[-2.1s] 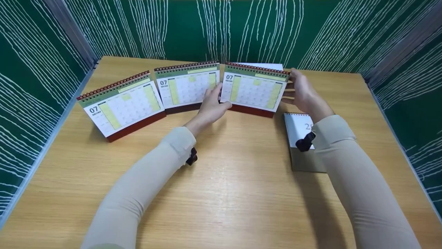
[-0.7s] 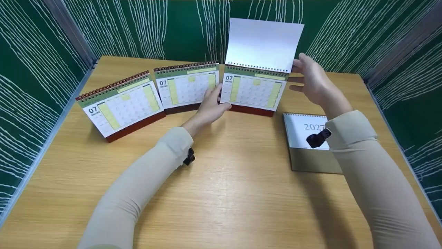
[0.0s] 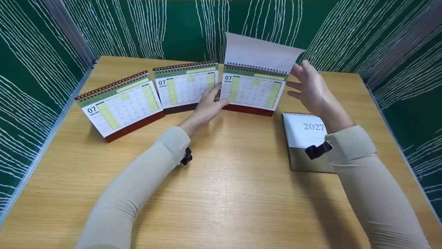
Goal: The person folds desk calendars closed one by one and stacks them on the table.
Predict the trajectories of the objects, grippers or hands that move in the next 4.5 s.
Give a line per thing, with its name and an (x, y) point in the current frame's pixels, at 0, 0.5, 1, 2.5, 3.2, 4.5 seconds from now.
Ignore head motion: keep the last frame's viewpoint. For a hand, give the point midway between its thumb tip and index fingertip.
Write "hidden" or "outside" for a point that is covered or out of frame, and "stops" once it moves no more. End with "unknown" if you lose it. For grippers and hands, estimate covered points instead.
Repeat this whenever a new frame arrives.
red desk calendar: (252, 90) (252, 89) (251, 89) (252, 90) (253, 92) (251, 104)
left hand: (233, 90) (232, 85) (230, 86) (231, 81) (231, 78) (229, 90)
right hand: (304, 58) (302, 67) (304, 70) (297, 81) (295, 79) (289, 93)

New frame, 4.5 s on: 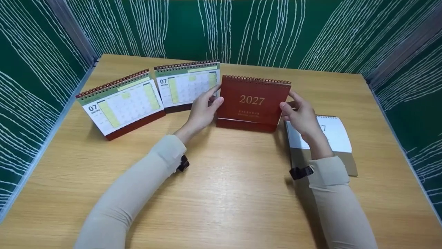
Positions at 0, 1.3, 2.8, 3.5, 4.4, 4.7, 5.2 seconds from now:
red desk calendar: (252, 104) (244, 117) (240, 119) (238, 126) (237, 131) stops
left hand: (231, 89) (221, 105) (222, 105) (222, 110) (220, 115) stops
right hand: (291, 93) (283, 104) (276, 106) (272, 111) (272, 116) stops

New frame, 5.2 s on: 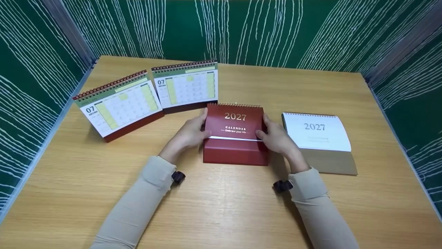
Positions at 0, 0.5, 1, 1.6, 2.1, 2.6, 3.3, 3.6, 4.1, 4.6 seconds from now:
left hand: (218, 117) (219, 119) (221, 119) (222, 110) (231, 106) unknown
right hand: (269, 118) (268, 120) (268, 119) (268, 109) (253, 106) (250, 111) (249, 116) unknown

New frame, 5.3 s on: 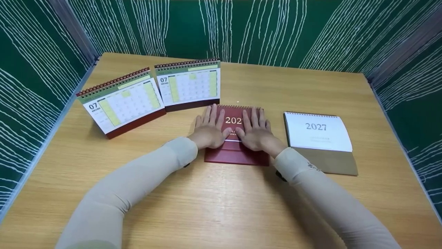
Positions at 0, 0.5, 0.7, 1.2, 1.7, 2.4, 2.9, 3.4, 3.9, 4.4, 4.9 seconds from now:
red desk calendar: (235, 135) (236, 135) (236, 135) (236, 135) (237, 134) (237, 134) (237, 134) (237, 134) (237, 134) (238, 133) (243, 126)
left hand: (236, 117) (236, 117) (236, 118) (232, 117) (227, 109) (216, 114) (216, 117) (218, 118) (219, 121) (221, 121) (224, 116)
right hand: (249, 116) (248, 119) (248, 121) (255, 120) (277, 106) (284, 116) (283, 119) (278, 120) (273, 121) (270, 122) (278, 113)

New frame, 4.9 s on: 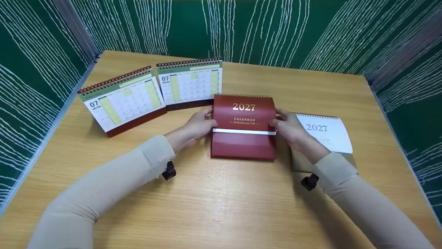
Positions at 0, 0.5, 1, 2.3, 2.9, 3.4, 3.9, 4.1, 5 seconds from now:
red desk calendar: (244, 126) (258, 120) (282, 119) (321, 134) (322, 138) stops
left hand: (226, 116) (236, 108) (260, 108) (298, 124) (300, 129) (299, 133) (299, 134) (295, 130) (219, 101)
right hand: (279, 113) (295, 105) (317, 106) (355, 122) (358, 126) (358, 129) (358, 129) (359, 125) (304, 99)

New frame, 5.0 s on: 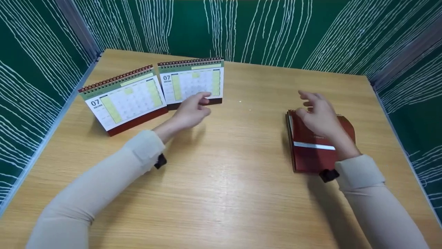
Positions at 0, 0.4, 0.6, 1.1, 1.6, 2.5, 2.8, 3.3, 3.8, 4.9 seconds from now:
left hand: (220, 101) (194, 94) (187, 92) (177, 92) (175, 93) (179, 92) (179, 91) (179, 91) (178, 92) (175, 86)
right hand: (306, 99) (283, 90) (274, 86) (251, 78) (236, 74) (231, 70) (232, 70) (234, 64) (233, 53) unknown

